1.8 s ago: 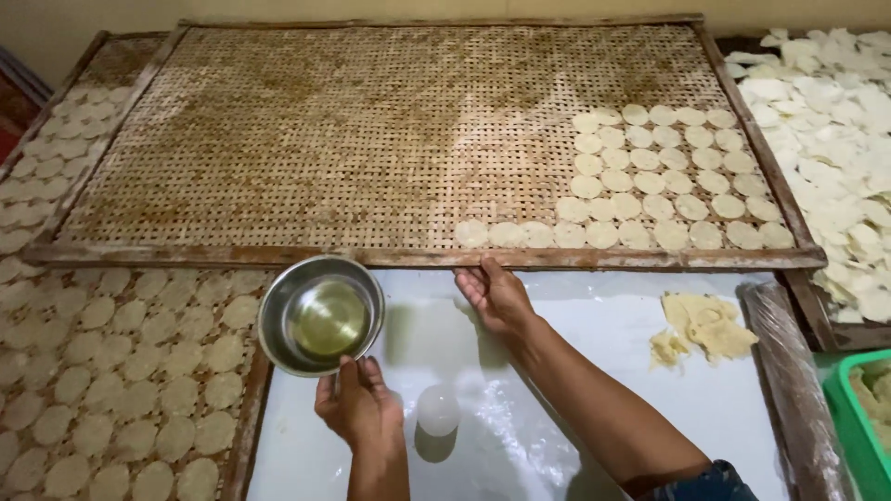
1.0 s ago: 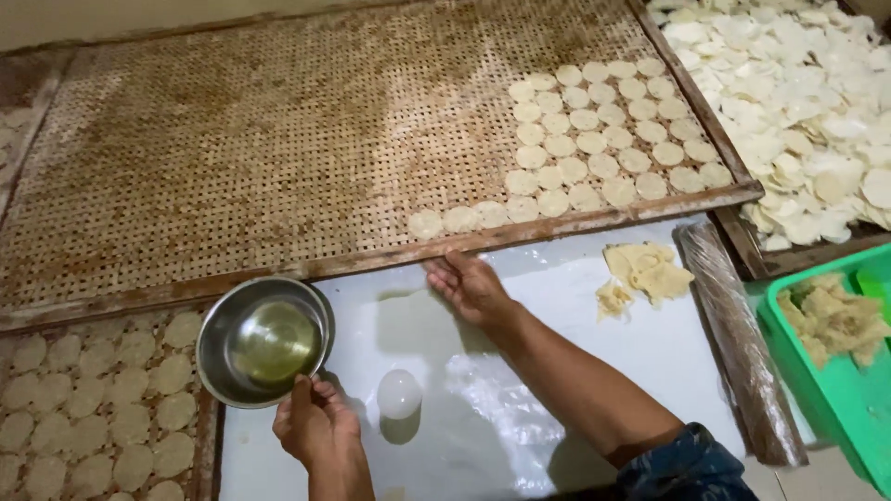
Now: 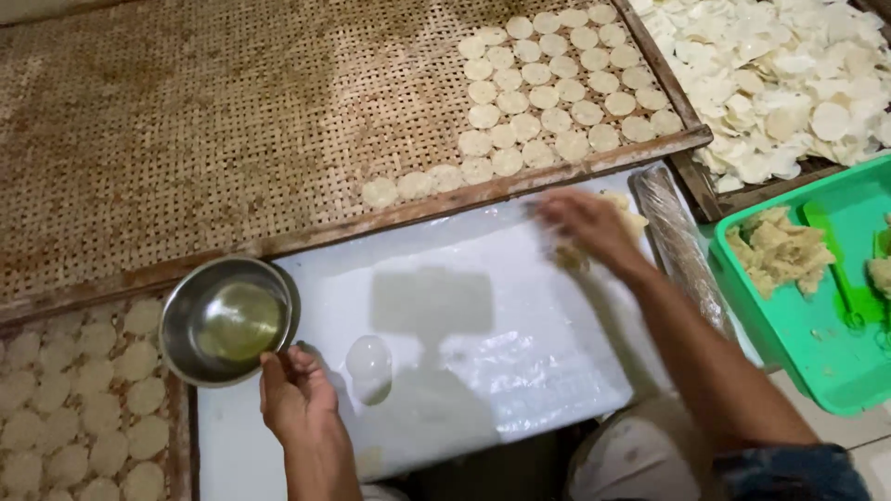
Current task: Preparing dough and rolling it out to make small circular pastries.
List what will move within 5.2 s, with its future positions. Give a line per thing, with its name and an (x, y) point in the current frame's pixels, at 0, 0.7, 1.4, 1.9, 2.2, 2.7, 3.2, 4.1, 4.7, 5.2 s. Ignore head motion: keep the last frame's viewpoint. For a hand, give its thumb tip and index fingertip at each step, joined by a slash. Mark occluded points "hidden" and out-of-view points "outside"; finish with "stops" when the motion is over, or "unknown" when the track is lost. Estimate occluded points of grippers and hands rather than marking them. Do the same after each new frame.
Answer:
steel bowl of oil: (228, 321) (251, 321) stops
piece of pale yellow dough: (621, 220) (526, 291) (458, 414) (246, 490) (260, 470) (344, 414) (334, 407) (408, 391) (465, 382) (502, 376)
small translucent plastic cup: (368, 360) (368, 360) (368, 360) (368, 360) (368, 360) (377, 372) (385, 382) (607, 222) (619, 212) (619, 212)
plastic-wrapped wooden rolling pin: (685, 264) (685, 264) (685, 264) (685, 264) (685, 264) (685, 264) (685, 264) (685, 264) (711, 278) (724, 288)
left hand: (266, 356)/(278, 355) (415, 380)/(405, 365) (455, 380)/(455, 351) (277, 441)/(258, 392) (222, 462)/(265, 385) (350, 403)/(331, 362) (320, 399)/(316, 376) (420, 380)/(403, 348) (532, 388)/(502, 336) (496, 400)/(487, 348)
right hand: (553, 206)/(545, 203) (523, 308)/(524, 255) (492, 355)/(476, 337) (395, 478)/(391, 469) (400, 446)/(376, 434) (383, 402)/(380, 386) (393, 381)/(370, 366) (603, 238)/(618, 202) (685, 326)/(712, 270) (694, 338)/(739, 262)

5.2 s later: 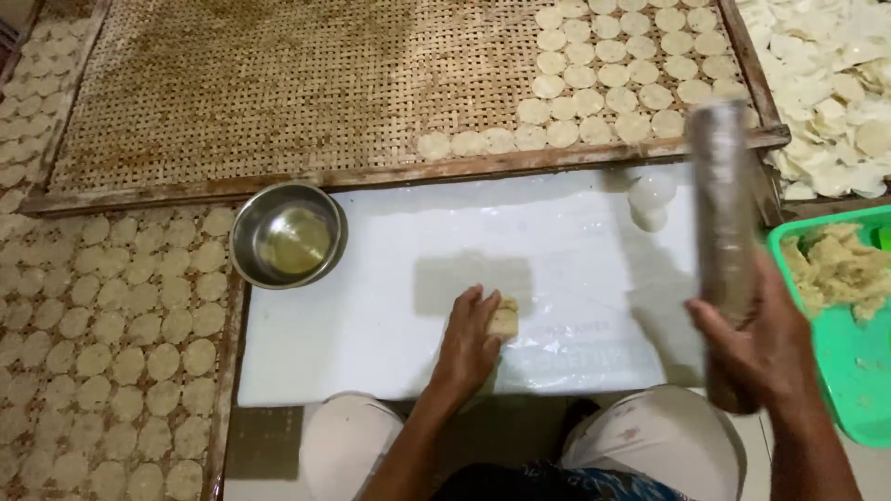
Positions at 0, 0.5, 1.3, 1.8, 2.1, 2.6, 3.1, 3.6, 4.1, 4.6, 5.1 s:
piece of pale yellow dough: (503, 319) (503, 299) stops
plastic-wrapped wooden rolling pin: (725, 255) (533, 316) (518, 279) (506, 249) (517, 268) (522, 292) (521, 328) (517, 300) (502, 238) (508, 273) (512, 323)
left hand: (492, 338)/(493, 290) (446, 277)/(447, 255) (455, 283)/(462, 224) (436, 226)/(462, 167) (462, 248)/(447, 193) (466, 285)/(453, 259) (475, 337)/(454, 294) (479, 291)/(452, 245) (463, 213)/(451, 162) (469, 257)/(444, 208) (477, 340)/(446, 294)
right hand: (691, 306)/(754, 239) (548, 344)/(513, 290) (516, 294)/(505, 239) (519, 214)/(511, 194) (524, 234)/(526, 205) (539, 266)/(535, 236) (548, 314)/(556, 273) (541, 274)/(535, 242) (516, 189)/(517, 167) (518, 238)/(524, 198) (533, 322)/(547, 271)

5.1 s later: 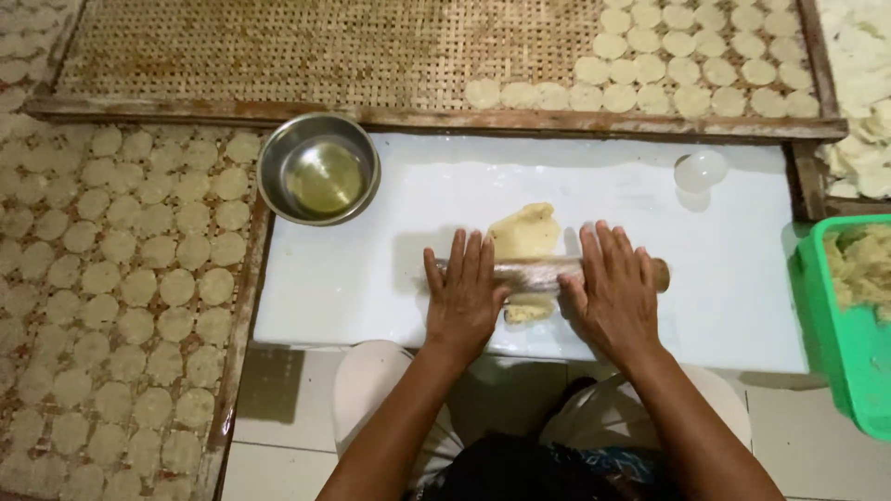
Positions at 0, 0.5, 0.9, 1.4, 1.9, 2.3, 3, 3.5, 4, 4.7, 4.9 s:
piece of pale yellow dough: (525, 250) (537, 269) (523, 303) (533, 288) (533, 288) (533, 288) (533, 288) (533, 288) (533, 288) (523, 279) (523, 292)
plastic-wrapped wooden rolling pin: (547, 276) (540, 325) (532, 372) (535, 352) (532, 300) (534, 271) (539, 253) (539, 283) (535, 280) (518, 229) (514, 250)
left hand: (506, 289)/(482, 240) (497, 330)/(515, 299) (471, 378)/(489, 344) (465, 357)/(481, 324) (497, 321)/(486, 264) (489, 260)/(487, 210) (485, 231)/(478, 191) (484, 291)/(472, 243) (466, 293)/(475, 260) (446, 281)/(435, 231) (444, 295)/(434, 246)
right hand: (565, 278)/(588, 230) (544, 232)/(535, 218) (553, 303)/(552, 297) (580, 391)/(573, 322) (557, 332)/(574, 273) (569, 261)/(564, 224) (573, 232)/(576, 194) (581, 274)/(597, 229) (586, 323)/(592, 285) (541, 290)/(542, 284) (555, 290)/(545, 279)

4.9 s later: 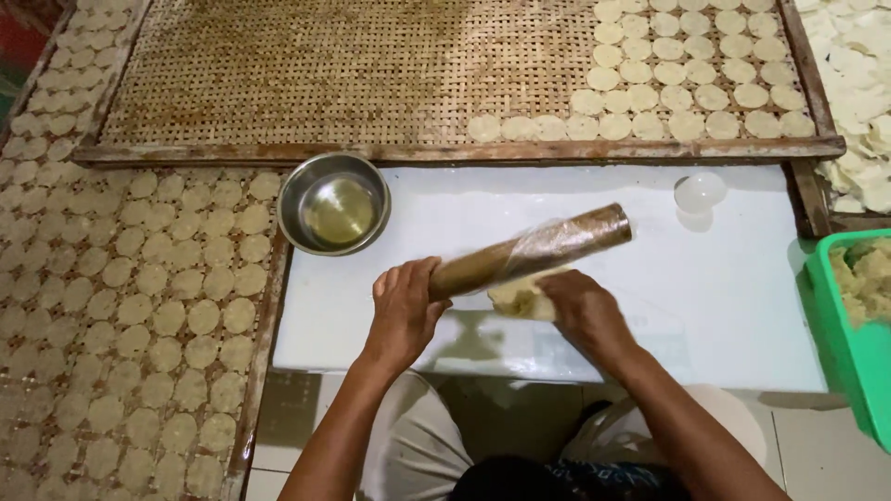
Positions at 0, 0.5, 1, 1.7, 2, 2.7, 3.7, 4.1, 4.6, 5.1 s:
piece of pale yellow dough: (522, 298) (523, 258) stops
plastic-wrapped wooden rolling pin: (510, 257) (524, 313) (522, 290) (529, 257) (528, 268) (508, 299) (499, 285) (497, 265) (501, 238) (505, 292)
left hand: (446, 304)/(434, 257) (462, 332)/(466, 294) (485, 303)/(462, 252) (476, 238)/(468, 201) (478, 282)/(465, 245) (496, 325)/(502, 276) (508, 306)/(494, 251) (497, 253)/(496, 206) (479, 211)/(488, 158) (499, 314)/(483, 265)
right hand: (553, 295)/(543, 285) (567, 345)/(563, 281) (562, 273)/(558, 244) (561, 222)/(558, 199) (567, 272)/(579, 225) (558, 315)/(541, 277) (517, 304)/(534, 253) (519, 257)/(518, 214) (520, 205)/(522, 178) (537, 303)/(544, 253)

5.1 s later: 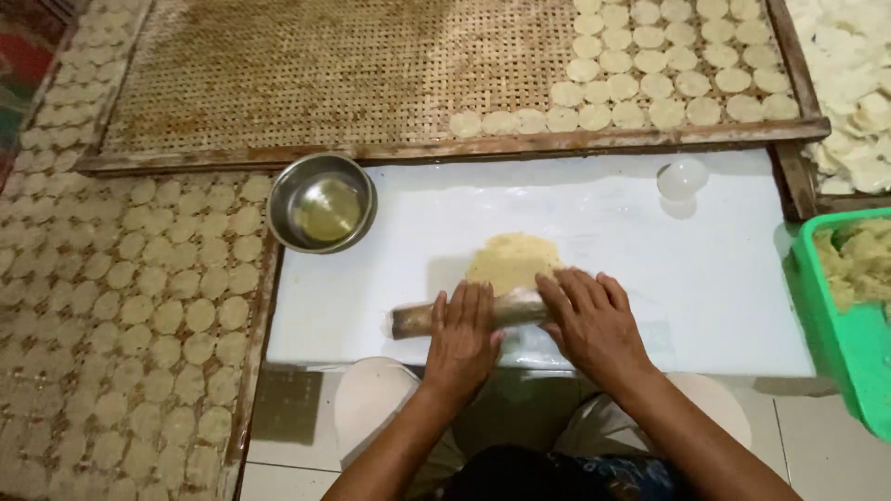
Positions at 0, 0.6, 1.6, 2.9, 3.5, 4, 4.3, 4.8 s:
piece of pale yellow dough: (514, 269) (514, 269) (518, 274) (499, 294) (507, 285) stops
plastic-wrapped wooden rolling pin: (507, 312) (708, 201) (669, 206) (648, 213) (506, 316) (503, 300) (499, 271) (500, 260)
left hand: (501, 333)/(483, 283) (467, 228)/(488, 205) (477, 279)/(499, 254) (481, 298)/(480, 289) (449, 303)/(454, 282) (472, 285)/(471, 241) (460, 250)/(466, 195) (456, 230)/(459, 176)
right hand: (541, 323)/(546, 272) (661, 297)/(702, 276) (643, 299)/(684, 274) (635, 303)/(673, 275) (555, 339)/(555, 292) (539, 310)/(544, 258) (544, 252)/(538, 226) (543, 209)/(536, 193)

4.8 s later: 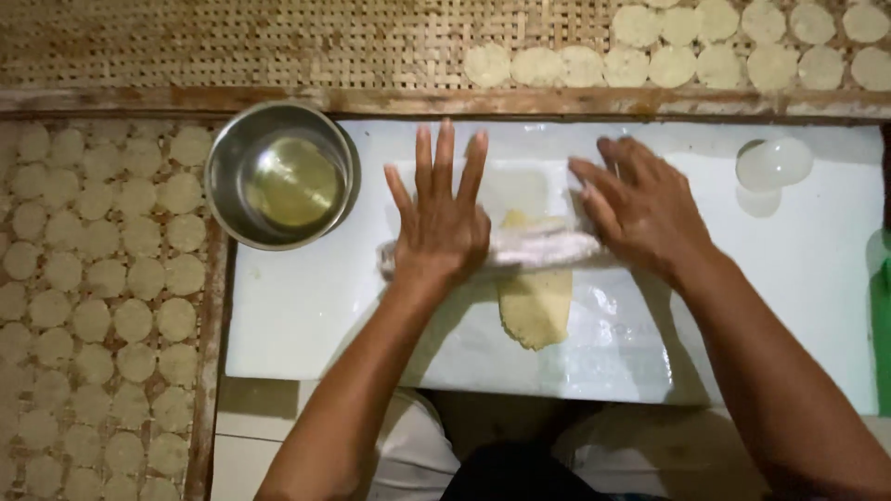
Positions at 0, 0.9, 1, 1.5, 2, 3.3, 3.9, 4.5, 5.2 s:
plastic-wrapped wooden rolling pin: (523, 252) (538, 331) (537, 335) (540, 265) (543, 188) (548, 307) (535, 367) (540, 387) (527, 367)
left hand: (467, 208)/(477, 134) (506, 355)/(479, 300) (505, 370)/(478, 316) (526, 243)/(498, 171) (505, 110)/(522, 35) (537, 255)/(510, 192) (528, 360)/(495, 308) (511, 406)/(510, 366) (529, 391)/(498, 322)
right hand: (587, 186)/(578, 156) (614, 344)/(643, 293) (600, 363)/(645, 310) (600, 240)/(622, 190) (603, 107)/(611, 63) (595, 248)/(597, 201) (598, 354)/(614, 303) (599, 415)/(605, 363) (571, 394)/(587, 339)

